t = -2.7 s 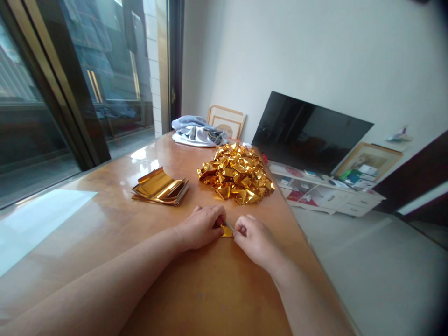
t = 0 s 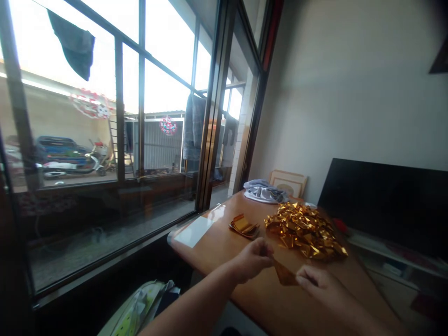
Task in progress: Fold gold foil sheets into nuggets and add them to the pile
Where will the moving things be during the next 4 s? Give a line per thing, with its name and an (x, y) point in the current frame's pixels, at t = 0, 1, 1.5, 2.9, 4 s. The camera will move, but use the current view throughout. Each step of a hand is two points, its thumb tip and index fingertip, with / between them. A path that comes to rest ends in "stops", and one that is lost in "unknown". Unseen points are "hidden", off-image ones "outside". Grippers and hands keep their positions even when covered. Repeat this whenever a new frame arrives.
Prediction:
folded gold foil sheet: (284, 274) outside outside outside outside
left hand: (277, 266)/(271, 253) outside/(280, 331) outside/(288, 329) outside outside
right hand: (296, 276)/(303, 288) outside outside outside outside

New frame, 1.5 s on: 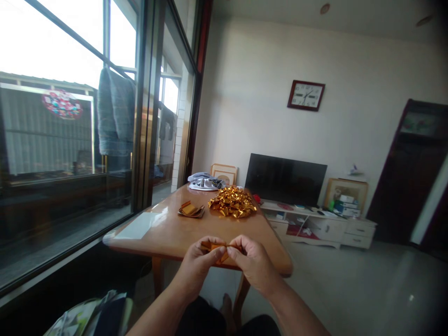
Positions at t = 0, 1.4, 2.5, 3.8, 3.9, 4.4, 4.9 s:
folded gold foil sheet: (221, 252) (226, 257) (220, 255) (230, 252) (230, 251) (229, 244) (234, 255)
left hand: (224, 249)/(222, 244) (220, 247)/(224, 251) (226, 253)/(225, 252) (224, 247)/(226, 250) (221, 244)/(225, 248) (232, 245)/(234, 253) (237, 255)/(235, 262)
right hand: (229, 249)/(232, 254) (235, 251)/(234, 253) (234, 255)/(233, 256) (245, 247)/(240, 250) (246, 246)/(242, 248) (236, 260)/(229, 256) (248, 252)/(245, 249)

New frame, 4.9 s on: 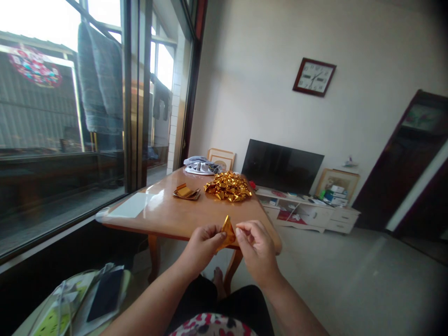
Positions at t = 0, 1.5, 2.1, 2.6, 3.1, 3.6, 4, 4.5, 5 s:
folded gold foil sheet: (227, 234) (235, 238) (234, 239) (234, 240) (235, 241) (235, 239) (235, 240) (234, 246) (234, 247)
left hand: (231, 235)/(228, 241) (233, 236)/(237, 229) (233, 235)/(237, 234) (232, 235)/(236, 240) (235, 238)/(235, 238) (234, 237)/(237, 234) (235, 236)/(235, 237) (238, 237)/(237, 240) (238, 238)/(236, 244)

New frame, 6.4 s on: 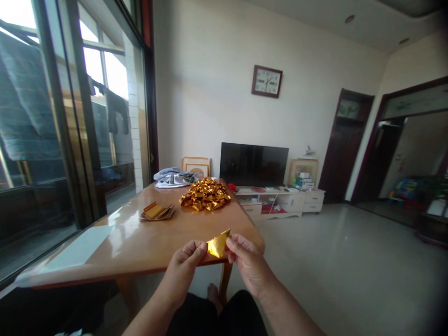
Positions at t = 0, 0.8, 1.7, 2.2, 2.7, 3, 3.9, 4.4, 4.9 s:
folded gold foil sheet: (218, 245) (215, 247) (222, 245) (212, 251) (219, 253) (221, 260) (218, 264) (217, 261) (216, 258)
left hand: (207, 245)/(207, 259) (192, 245)/(204, 249) (217, 256)/(223, 236) (215, 250)/(219, 247) (220, 254)/(219, 255) (214, 250)/(214, 257) (213, 248)/(212, 251) (216, 251)/(217, 248) (215, 249)/(216, 247)
right hand: (230, 240)/(225, 246) (232, 236)/(233, 244) (225, 239)/(226, 249) (232, 237)/(228, 240) (227, 246)/(224, 251) (227, 245)/(224, 251) (221, 254)/(223, 262) stops

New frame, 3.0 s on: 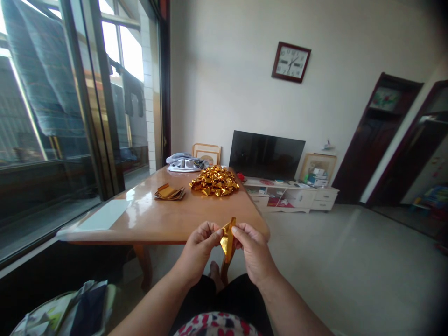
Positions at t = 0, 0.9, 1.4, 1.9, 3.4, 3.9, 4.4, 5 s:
folded gold foil sheet: (227, 240) (225, 243) (224, 240) (223, 237) (224, 240) (224, 245) (223, 246) (221, 254)
left hand: (222, 231)/(221, 237) (221, 229)/(220, 231) (224, 231)/(225, 229) (222, 229)/(223, 228) (223, 230)/(222, 232) (223, 231)/(221, 238) (221, 228)/(218, 242) (224, 236)/(220, 237)
right hand: (234, 227)/(231, 232) (228, 234)/(229, 242) (228, 234)/(227, 240) (228, 234)/(226, 240) (227, 234)/(225, 241) (227, 236)/(225, 243) (227, 237)/(226, 244) (223, 240)/(225, 247)

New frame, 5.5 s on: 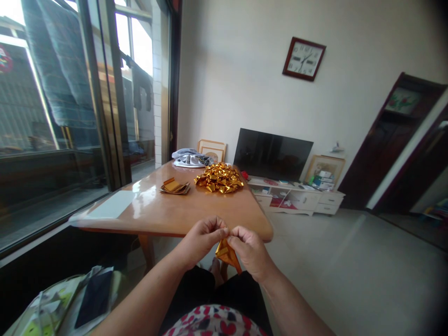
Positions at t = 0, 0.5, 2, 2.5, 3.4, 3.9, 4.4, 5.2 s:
folded gold foil sheet: (226, 251) (221, 235) (227, 255) (225, 246) (227, 232) (231, 235) (233, 240) (232, 249)
left hand: (229, 230)/(226, 234) (215, 218)/(213, 223) (233, 245)/(229, 250) (227, 234)/(225, 240) (228, 231)/(226, 233) (231, 232)/(229, 235) (233, 232)/(230, 237) (235, 237)/(232, 247)
right hand: (227, 236)/(229, 243) (230, 234)/(231, 241) (233, 241)/(238, 249) (243, 220)/(238, 227) (237, 227)/(232, 226) (235, 227)/(236, 226) (236, 226)/(237, 229) (239, 225)/(241, 239)

